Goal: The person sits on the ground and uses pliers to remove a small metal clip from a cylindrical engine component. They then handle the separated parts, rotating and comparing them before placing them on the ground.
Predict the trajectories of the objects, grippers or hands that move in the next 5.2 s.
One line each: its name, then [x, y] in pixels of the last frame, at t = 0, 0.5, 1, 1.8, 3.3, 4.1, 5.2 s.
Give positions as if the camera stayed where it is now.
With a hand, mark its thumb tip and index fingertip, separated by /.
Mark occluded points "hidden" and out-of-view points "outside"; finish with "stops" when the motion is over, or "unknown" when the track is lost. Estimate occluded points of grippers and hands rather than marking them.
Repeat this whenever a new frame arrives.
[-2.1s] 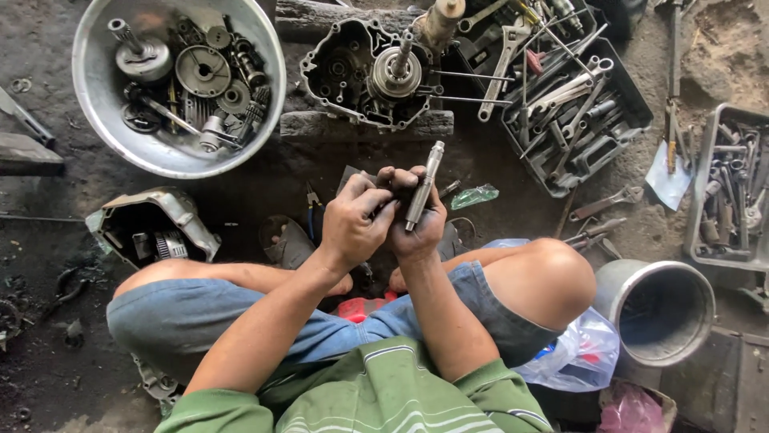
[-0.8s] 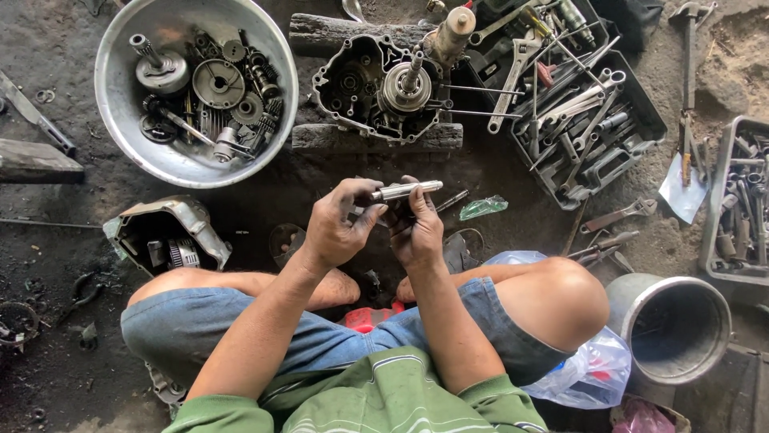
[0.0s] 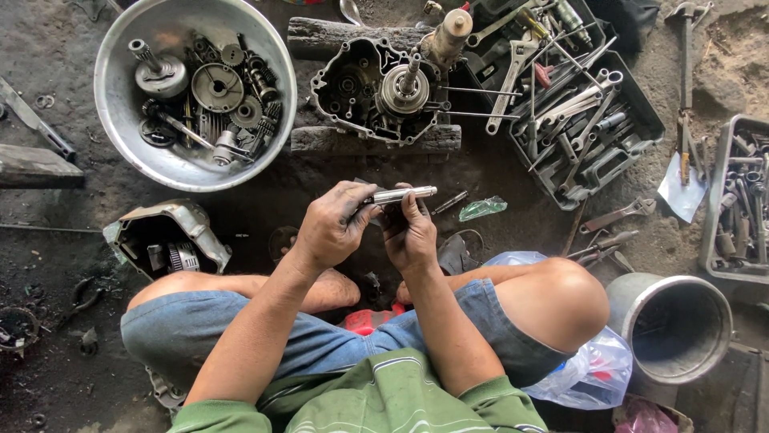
cylindrical metal shaft: [400, 195] [394, 198] [381, 203] [412, 196] [392, 194] [392, 219] [480, 212]
left hand: [378, 203]/[380, 186] [384, 208]/[382, 187] [380, 211]/[378, 191] [386, 208]/[380, 197] [374, 190]/[370, 181] [384, 196]/[386, 193] [335, 226]/[303, 211]
right hand: [410, 194]/[400, 189] [405, 198]/[394, 194] [416, 192]/[401, 191] [442, 187]/[421, 183] [428, 191]/[411, 190] [404, 212]/[394, 188] [497, 192]/[465, 190]

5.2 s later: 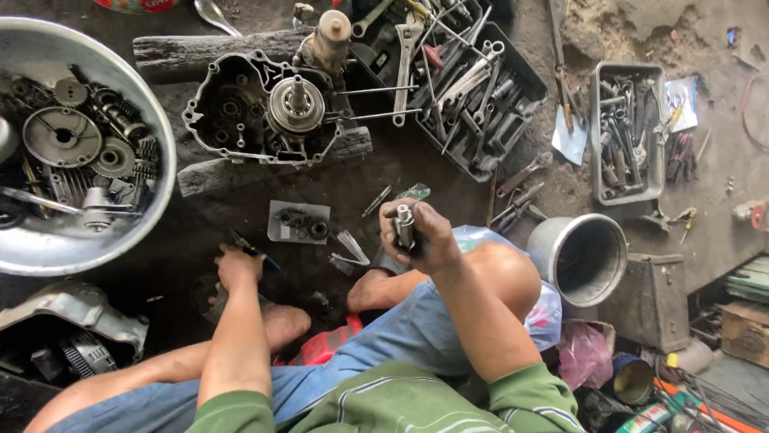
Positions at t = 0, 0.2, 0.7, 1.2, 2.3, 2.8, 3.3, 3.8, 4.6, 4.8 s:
cylindrical metal shaft: [405, 227] [418, 228] [409, 243] [365, 276] [367, 299] [365, 302] [364, 301] [362, 301] [385, 298] [375, 295]
blue-handled pliers: [250, 250] [247, 244] [248, 216] [249, 334] [301, 329] [307, 332] [307, 335] [305, 333] [369, 347] [335, 320]
left hand: [263, 254]/[221, 247] [254, 252]/[223, 250] [253, 232]/[248, 229] [257, 361]/[253, 351] [320, 352]/[269, 357] [304, 359]/[271, 345] [297, 362]/[272, 346] [285, 355]/[266, 345] [317, 393]/[311, 358] [326, 373]/[299, 315]
right hand: [416, 203]/[385, 208] [430, 202]/[400, 219] [416, 215]/[391, 243] [358, 245]/[344, 279] [342, 280]/[348, 309] [338, 284]/[347, 313] [337, 283]/[346, 311] [335, 282]/[341, 313] [381, 282]/[365, 305] [372, 281]/[344, 292]

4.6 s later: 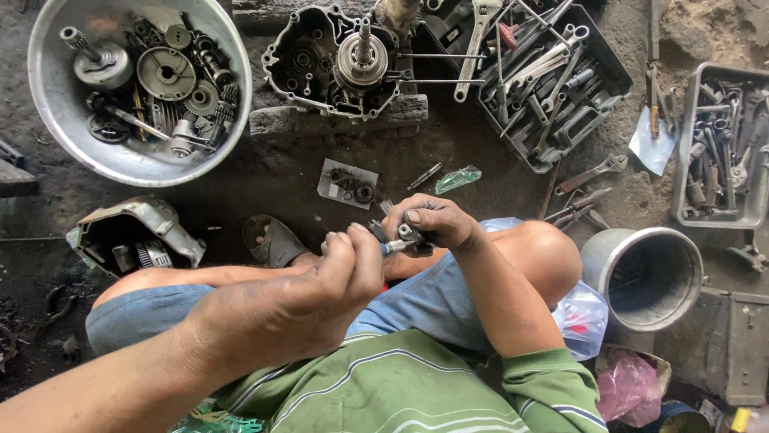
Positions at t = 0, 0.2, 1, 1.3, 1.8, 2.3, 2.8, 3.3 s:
cylindrical metal shaft: [411, 236] [402, 230] [383, 241] [410, 237] [437, 208] [422, 212] [413, 211] [414, 209]
blue-handled pliers: [383, 249] [357, 222] [331, 229] [345, 228] [371, 195] [352, 191] [341, 193] [333, 190]
left hand: [329, 273]/[329, 248] [341, 271]/[326, 209] [315, 241]/[306, 250] [339, 276]/[296, 229] [345, 187]/[332, 192] [336, 191]/[315, 196] [331, 202]/[308, 199] [315, 192]/[297, 198]
right hand: [408, 216]/[391, 242] [400, 212]/[374, 225] [365, 220]/[362, 233] [394, 213]/[382, 228] [422, 183]/[421, 201] [406, 187]/[411, 207] [399, 189]/[405, 209] [403, 203]/[390, 200]

